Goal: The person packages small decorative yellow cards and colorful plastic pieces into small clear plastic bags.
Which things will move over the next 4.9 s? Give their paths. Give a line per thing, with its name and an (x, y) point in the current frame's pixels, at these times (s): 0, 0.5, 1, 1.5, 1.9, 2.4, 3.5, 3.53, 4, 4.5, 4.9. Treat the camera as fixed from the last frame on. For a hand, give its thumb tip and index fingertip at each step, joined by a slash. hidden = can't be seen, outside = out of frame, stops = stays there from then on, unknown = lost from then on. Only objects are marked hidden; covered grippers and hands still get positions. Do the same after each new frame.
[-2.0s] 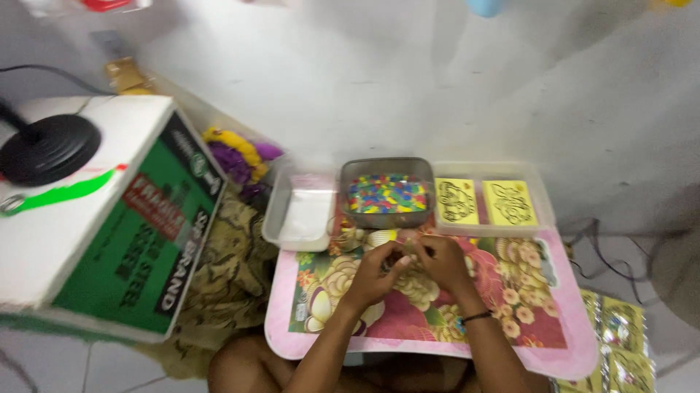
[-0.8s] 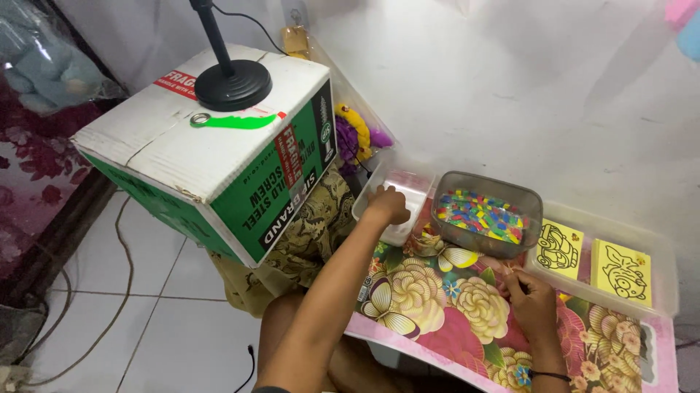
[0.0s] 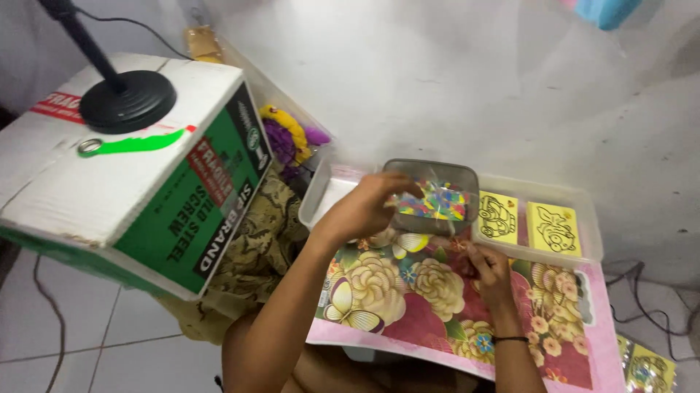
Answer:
clear plastic bag: (421, 201) (444, 255) (447, 252) (461, 261) (460, 263) (456, 252) (448, 258) (448, 258) (454, 258) (461, 254) (454, 253)
left hand: (390, 211)/(421, 195) (422, 260)/(439, 249) (419, 263)/(438, 245) (431, 261)/(436, 252) (428, 258)/(428, 261) (429, 255)/(419, 267) (409, 238)/(424, 261) (409, 238)/(424, 261) (427, 258)/(429, 260) (423, 252)/(425, 263) (424, 252)/(423, 265)
right hand: (471, 248)/(459, 253) (495, 260)/(460, 248) (456, 259)/(453, 258) (484, 252)/(480, 254) (487, 252)/(484, 256) (490, 251)/(487, 253) (487, 247)/(469, 243) (487, 246)/(469, 243) (488, 247)/(469, 245) (527, 249)/(506, 248) (532, 251)/(513, 251)

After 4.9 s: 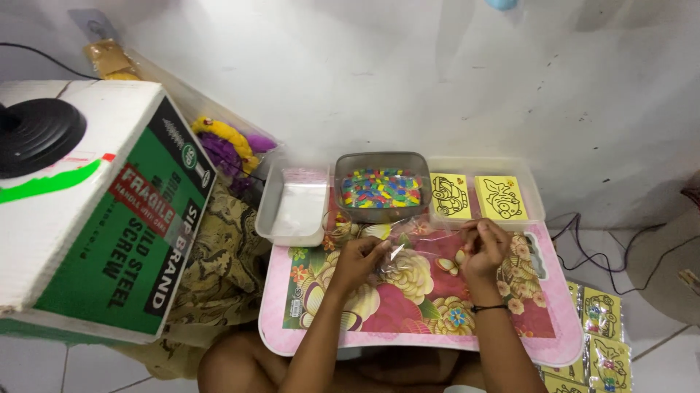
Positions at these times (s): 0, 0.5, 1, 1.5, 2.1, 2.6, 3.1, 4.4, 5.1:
yellow card with fish drawing: (501, 198) (501, 198) (501, 198) (501, 198) (501, 198) (489, 190) (487, 191) (464, 237) (456, 247)
right hand: (484, 224)/(468, 227) (408, 177)/(410, 176) (388, 192)/(383, 190) (455, 156)/(456, 157) (455, 198)/(474, 206) (487, 199)/(494, 194) (492, 196)/(494, 194) (475, 238)/(480, 220) (463, 241)/(469, 226)

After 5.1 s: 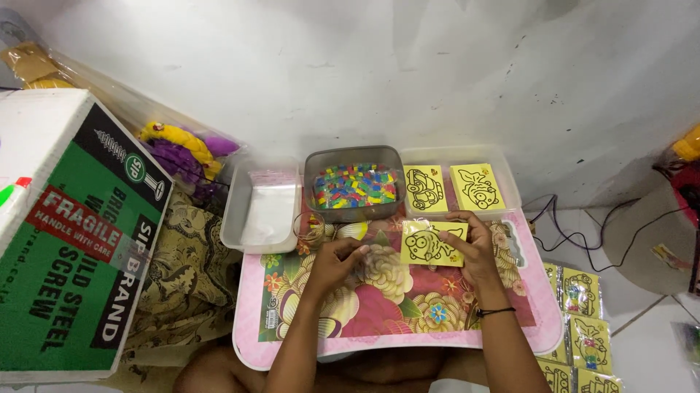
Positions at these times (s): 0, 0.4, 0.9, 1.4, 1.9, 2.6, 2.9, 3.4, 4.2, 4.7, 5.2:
yellow card with fish drawing: (433, 243) (411, 248) (400, 249) (384, 240) (374, 248) (378, 246) (378, 244) (376, 245) (373, 243) (366, 247) (361, 249)
left hand: (366, 249)/(368, 252) (367, 250)/(371, 250) (372, 257)/(372, 249) (370, 252)/(370, 242) (371, 257)/(370, 249) (367, 250)/(370, 246) (364, 245)/(370, 242) (364, 244)/(368, 244) (360, 241)/(364, 242) stops
right hand: (442, 234)/(447, 218) (437, 243)/(430, 232) (428, 243)/(433, 222) (429, 242)/(424, 232) (421, 253)/(411, 239) (419, 249)/(413, 239) (423, 244)/(413, 236) (421, 246)/(412, 233) (453, 222)/(440, 228) (464, 202)/(454, 219) (353, 176)/(355, 173)

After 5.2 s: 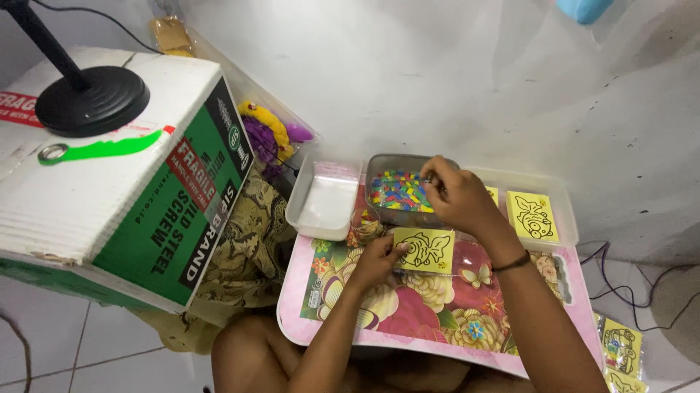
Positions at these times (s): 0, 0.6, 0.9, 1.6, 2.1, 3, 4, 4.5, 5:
clear plastic bag: (440, 253) (437, 252) (437, 252) (439, 252) (439, 253) (438, 251) (441, 265) (437, 264) (442, 269)
yellow card with fish drawing: (423, 250) (423, 250) (423, 250) (423, 249) (423, 249) (423, 249) (426, 265) (422, 263) (426, 268)
small packet of colorful pieces: hidden hidden (407, 192) (414, 183) (424, 184) (463, 250) (427, 254) stops
left hand: (408, 245)/(412, 245) (407, 244)/(412, 244) (408, 245)/(413, 244) (409, 244)/(414, 244) (409, 244)/(414, 244) (408, 245)/(412, 246) (412, 260)/(412, 261) (414, 258)/(411, 263) (418, 259)/(415, 264)
right hand: (427, 181)/(429, 179) (414, 199)/(407, 187) (412, 202)/(413, 193) (420, 191)/(427, 183) (438, 186)/(438, 182) (477, 257)/(477, 246) (441, 256)/(446, 257) (453, 260)/(451, 247) (440, 259)/(443, 257)

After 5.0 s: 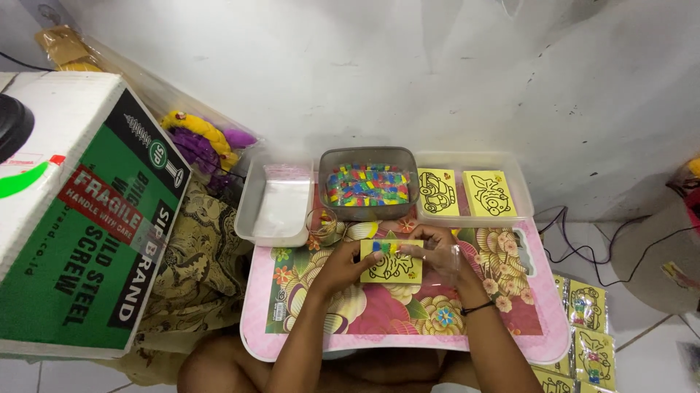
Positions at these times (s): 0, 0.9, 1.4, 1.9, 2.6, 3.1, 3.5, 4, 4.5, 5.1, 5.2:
small packet of colorful pieces: (386, 248) (384, 245) (382, 244) (382, 244) (381, 246) (381, 245) (380, 242) (378, 241) (381, 246) (376, 238) (375, 237)
right hand: (404, 250)/(407, 247) (403, 250)/(407, 246) (400, 250)/(405, 248) (399, 251)/(405, 247) (398, 253)/(402, 247) (399, 250)/(404, 246) (402, 247)/(406, 243) (411, 241)/(409, 240) (399, 252)/(405, 248) (419, 232)/(418, 236) (426, 229)/(426, 231)

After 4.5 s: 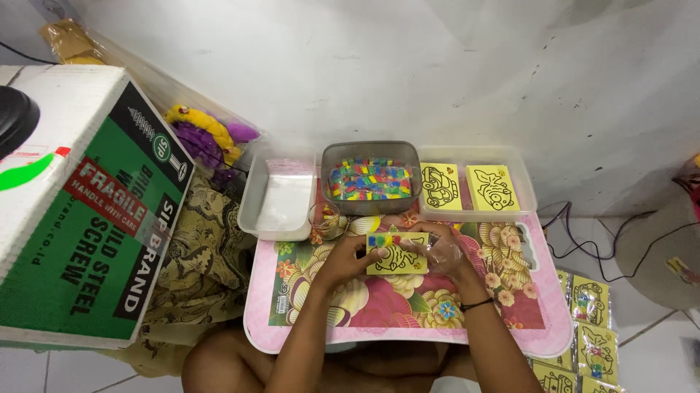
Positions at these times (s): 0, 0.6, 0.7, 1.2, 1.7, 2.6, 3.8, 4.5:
clear plastic bag: (411, 252) (408, 245) (409, 244) (405, 238) (401, 237) (401, 236) (405, 237) (378, 257)
yellow card with fish drawing: (397, 253) (393, 246) (392, 245) (388, 241) (386, 239) (386, 238) (388, 238) (376, 258)
small packet of colorful pieces: (383, 240) (378, 232) (377, 232) (373, 230) (370, 228) (370, 227) (373, 228) hidden
left hand: (386, 251)/(384, 254) (378, 242)/(382, 245) (377, 240)/(381, 245) (374, 238)/(377, 238) (371, 235)/(376, 235) (371, 234)/(378, 234) (371, 234)/(379, 234) (366, 242)/(370, 239)
right hand: (401, 246)/(407, 243) (421, 227)/(420, 231) (428, 224)/(428, 226) (461, 215)/(447, 226) (443, 222)/(425, 224) (446, 216)/(423, 214) (470, 217)/(450, 225) (346, 224)/(333, 212)

